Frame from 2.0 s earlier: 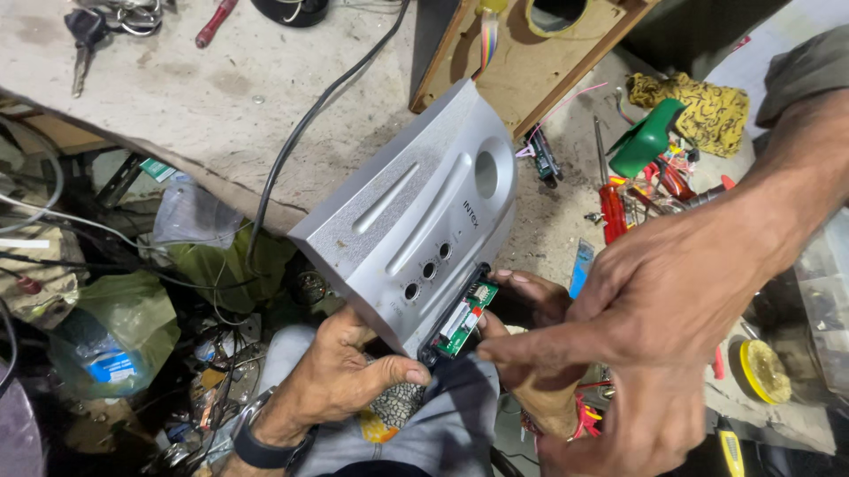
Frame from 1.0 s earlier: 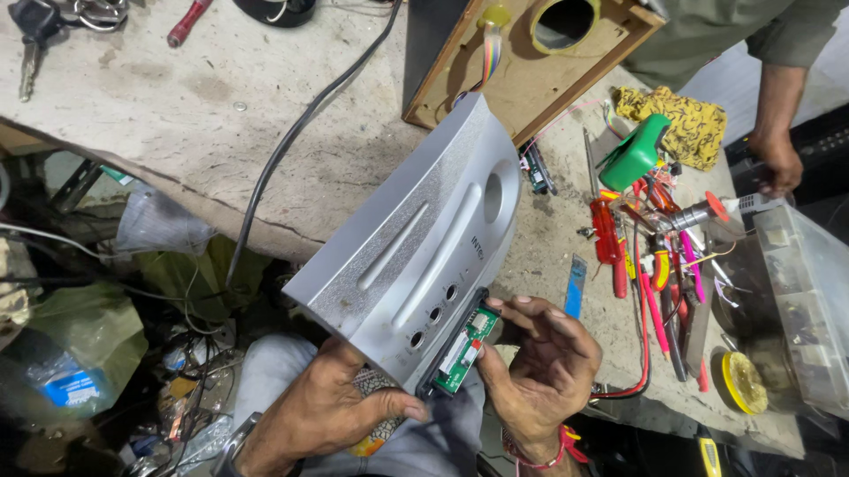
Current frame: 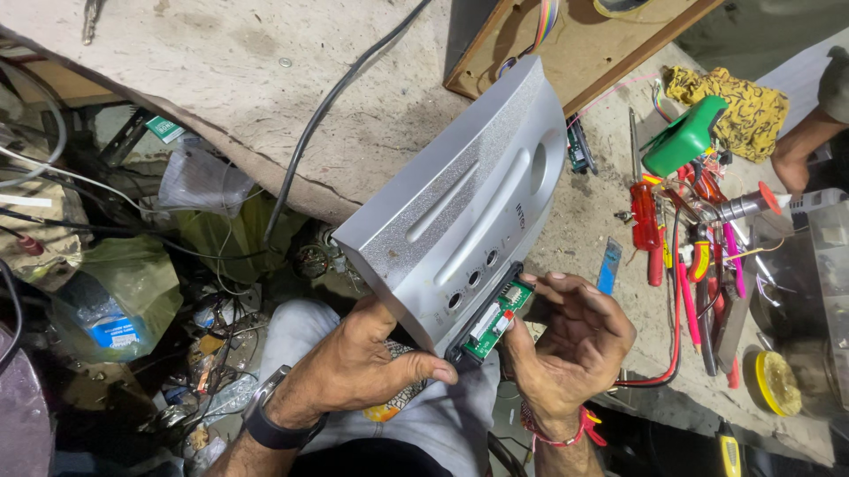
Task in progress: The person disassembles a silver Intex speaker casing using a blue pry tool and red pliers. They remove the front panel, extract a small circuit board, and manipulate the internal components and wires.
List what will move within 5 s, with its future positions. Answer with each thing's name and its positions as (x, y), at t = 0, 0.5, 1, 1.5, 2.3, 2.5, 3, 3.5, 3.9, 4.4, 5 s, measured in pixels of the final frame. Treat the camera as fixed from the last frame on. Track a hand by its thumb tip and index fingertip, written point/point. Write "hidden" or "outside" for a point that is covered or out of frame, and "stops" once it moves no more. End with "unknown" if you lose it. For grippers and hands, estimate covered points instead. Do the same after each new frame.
silver Intex speaker front panel: (462, 212) (447, 214) (443, 221) (451, 226) (451, 224) (449, 222) (461, 217) (455, 209) (451, 209) (453, 209) (439, 215)
left hand: (446, 382)/(447, 302) (441, 383)/(440, 301) (440, 386)/(445, 330) (441, 387)/(446, 329) (442, 390)/(449, 327) (439, 389)/(450, 320) (446, 390)/(455, 322) (443, 390)/(449, 323) (441, 386)/(446, 310) (442, 373)/(449, 303) (428, 371)/(428, 300)

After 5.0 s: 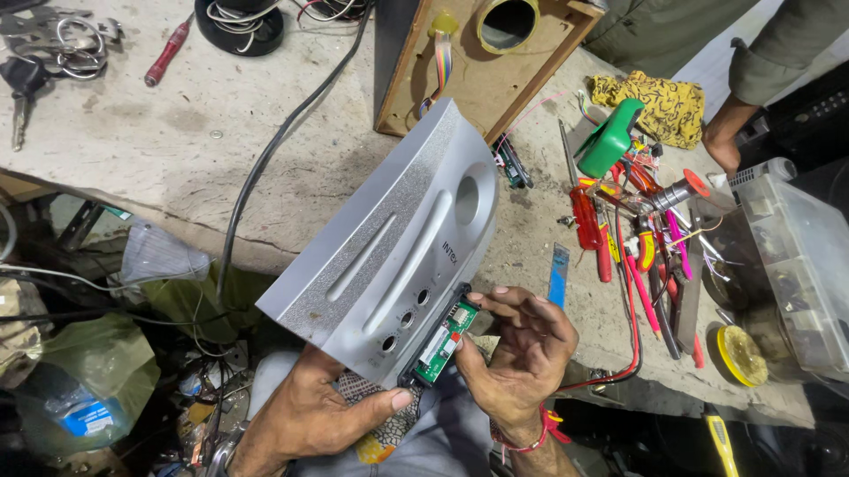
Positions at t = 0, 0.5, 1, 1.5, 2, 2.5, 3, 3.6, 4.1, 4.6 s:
silver Intex speaker front panel: (391, 249) (380, 244) (381, 237) (388, 172) (430, 155) (442, 165) (453, 169) (453, 166) (451, 167) (472, 176)
small green circuit board with black faceplate: (443, 337) (438, 335) (554, 279) (553, 206) stops
blue flat pry blade: (558, 277) (558, 277) (558, 277) (558, 277) (589, 302) (527, 325) (504, 326) (484, 309) (482, 308) (475, 299)
left hand: (402, 403)/(393, 332) (390, 400)/(377, 334) (362, 370)/(346, 289) (292, 252)/(328, 128) (411, 128)/(423, 52) (466, 183)/(426, 112) (445, 255)/(456, 138) (441, 234)/(454, 110) (438, 231)/(446, 111) (495, 144)/(458, 61)
right hand: (454, 339)/(535, 297) (462, 338)/(545, 299) (570, 284)/(650, 248) (588, 264)/(619, 248) (581, 324)/(601, 321) (518, 341)/(551, 312) (484, 332)/(511, 308) (478, 334)/(506, 308) (475, 336)/(503, 307) (480, 348)/(498, 309)

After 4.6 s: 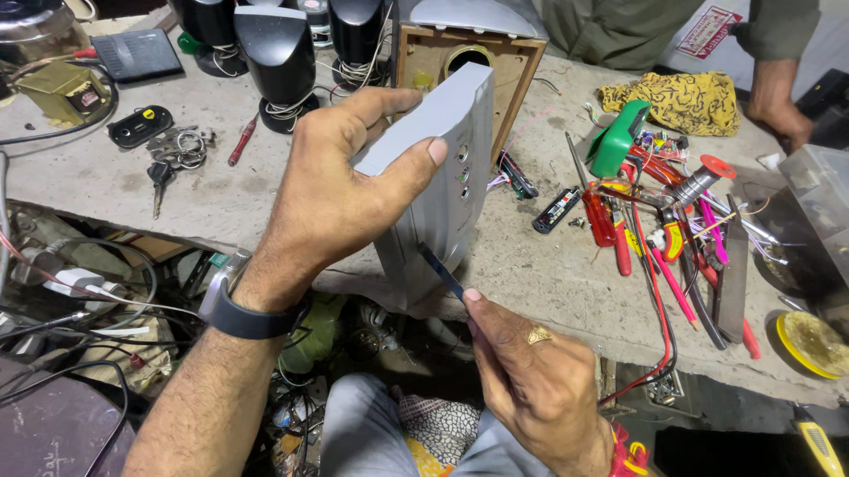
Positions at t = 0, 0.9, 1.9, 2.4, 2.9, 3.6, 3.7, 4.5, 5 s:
silver Intex speaker front panel: (435, 186) (440, 171) (450, 155) (449, 152) (482, 148) (474, 139) (472, 146) (464, 143) (473, 137)
blue flat pry blade: (451, 282) (447, 263) hidden hidden hidden (475, 281) hidden hidden hidden
left hand: (436, 157)/(415, 105) (472, 157)/(444, 90) (457, 184)/(449, 169) (558, 140)/(514, 119) (486, 174)/(453, 154) (503, 151)/(466, 122) (502, 151)/(471, 126) (509, 149)/(471, 122) (497, 158)/(460, 130)
right hand: (478, 333)/(474, 290) (470, 306)/(487, 314) (467, 302)/(476, 306) (467, 301)/(482, 311) (476, 306)/(494, 314) (469, 299)/(487, 312) (482, 305)/(502, 316) (482, 307)/(504, 322) (476, 301)/(495, 308)

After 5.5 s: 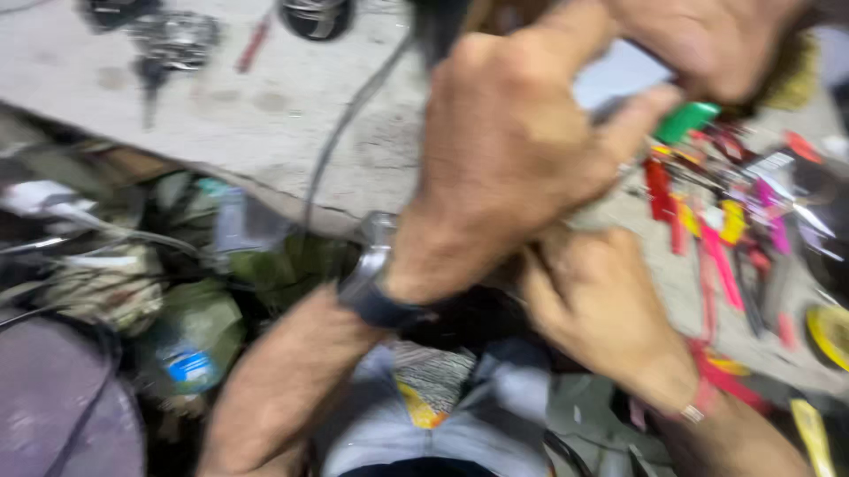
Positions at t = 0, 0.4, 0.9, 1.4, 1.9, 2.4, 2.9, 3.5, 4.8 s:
silver Intex speaker front panel: (620, 82) (591, 96) (556, 159) (553, 152) (541, 157) (525, 144) (529, 154) (530, 151) (598, 74)
blue flat pry blade: hidden (511, 218) (522, 208) (526, 194) (606, 358) (547, 264) (501, 256) (513, 269) (525, 248)
left hand: (648, 102)/(613, 66) (678, 78)/(620, 19) (637, 84)/(591, 24) (612, 73)/(585, 12) (585, 57)/(579, 5) outside/(495, 62) outside/(488, 74) (508, 29)/(493, 70) (669, 91)/(614, 42)
right hand: (526, 270)/(548, 280) (515, 257)/(538, 260) (535, 247)/(556, 263) (525, 224)/(547, 246) (635, 422)/(639, 406) (579, 327)/(589, 311) (527, 313)/(543, 311) (522, 319)/(538, 312) (522, 266)/(534, 276)

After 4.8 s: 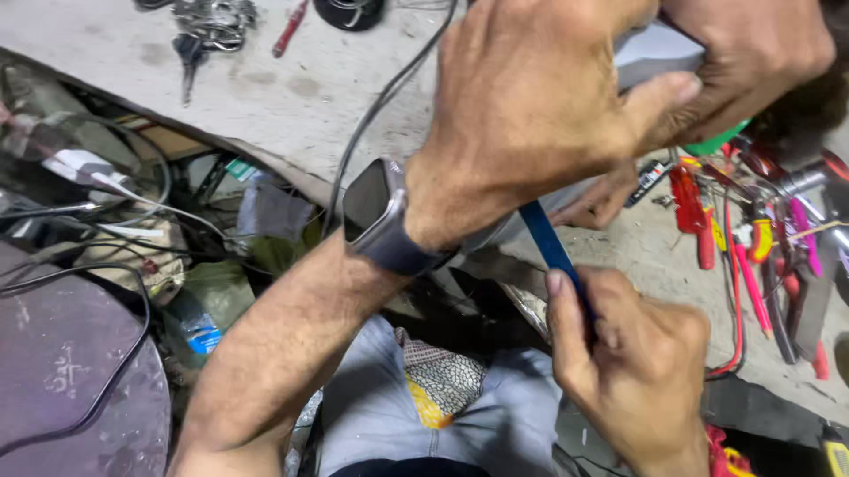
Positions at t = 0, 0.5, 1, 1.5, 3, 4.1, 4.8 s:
silver Intex speaker front panel: (643, 66) (673, 65) (647, 78) (594, 150) (588, 149) (484, 323) (446, 337)
blue flat pry blade: (549, 245) (562, 252) (536, 235) (515, 213) (697, 274) stops
left hand: (717, 86)/(663, 34) (645, 107)/(619, 61) (731, 82)/outside (643, 118)/(645, 51) (538, 224)/(529, 156) (326, 317)/(320, 262) (341, 316)/(347, 270)
right hand: (545, 263)/(556, 273) (550, 266)/(559, 284) (541, 283)/(556, 296) (530, 252)/(547, 277) (709, 282)/(841, 227) (532, 405)/(529, 425) outside/(489, 447)

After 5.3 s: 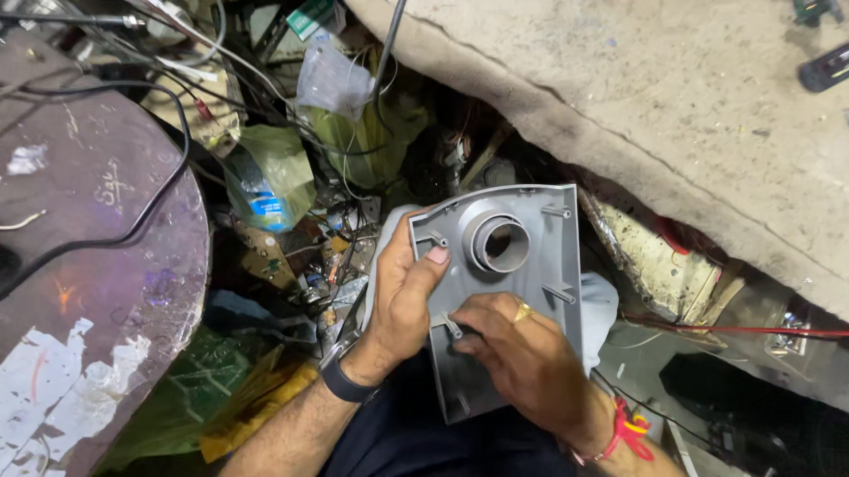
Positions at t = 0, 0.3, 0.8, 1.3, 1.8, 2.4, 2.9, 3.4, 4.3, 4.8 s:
silver Intex speaker front panel: (501, 291) (482, 319) (495, 336) (474, 328) (470, 322) (455, 323) (466, 318) (473, 332) (438, 316) (434, 324)
red-handled long-nose pliers: hidden hidden hidden hidden hidden hidden hidden hidden (701, 265) (495, 309)
left hand: (440, 251)/(456, 218) (456, 284)/(474, 274) (476, 325)/(491, 309) (426, 279)/(454, 274) (407, 258)/(456, 260) (387, 271)/(414, 266) (392, 264)/(423, 264) (409, 249)/(462, 259) (379, 233)/(433, 240) (424, 229)/(457, 247)
right hand: (460, 347)/(465, 312) (439, 359)/(433, 330) (458, 358)/(453, 350) (480, 370)/(483, 350) (451, 349)/(449, 331) (414, 369)/(418, 349) (424, 341)/(430, 327) (571, 284)/(574, 275) (698, 258)/(690, 263) (527, 346)/(522, 331)

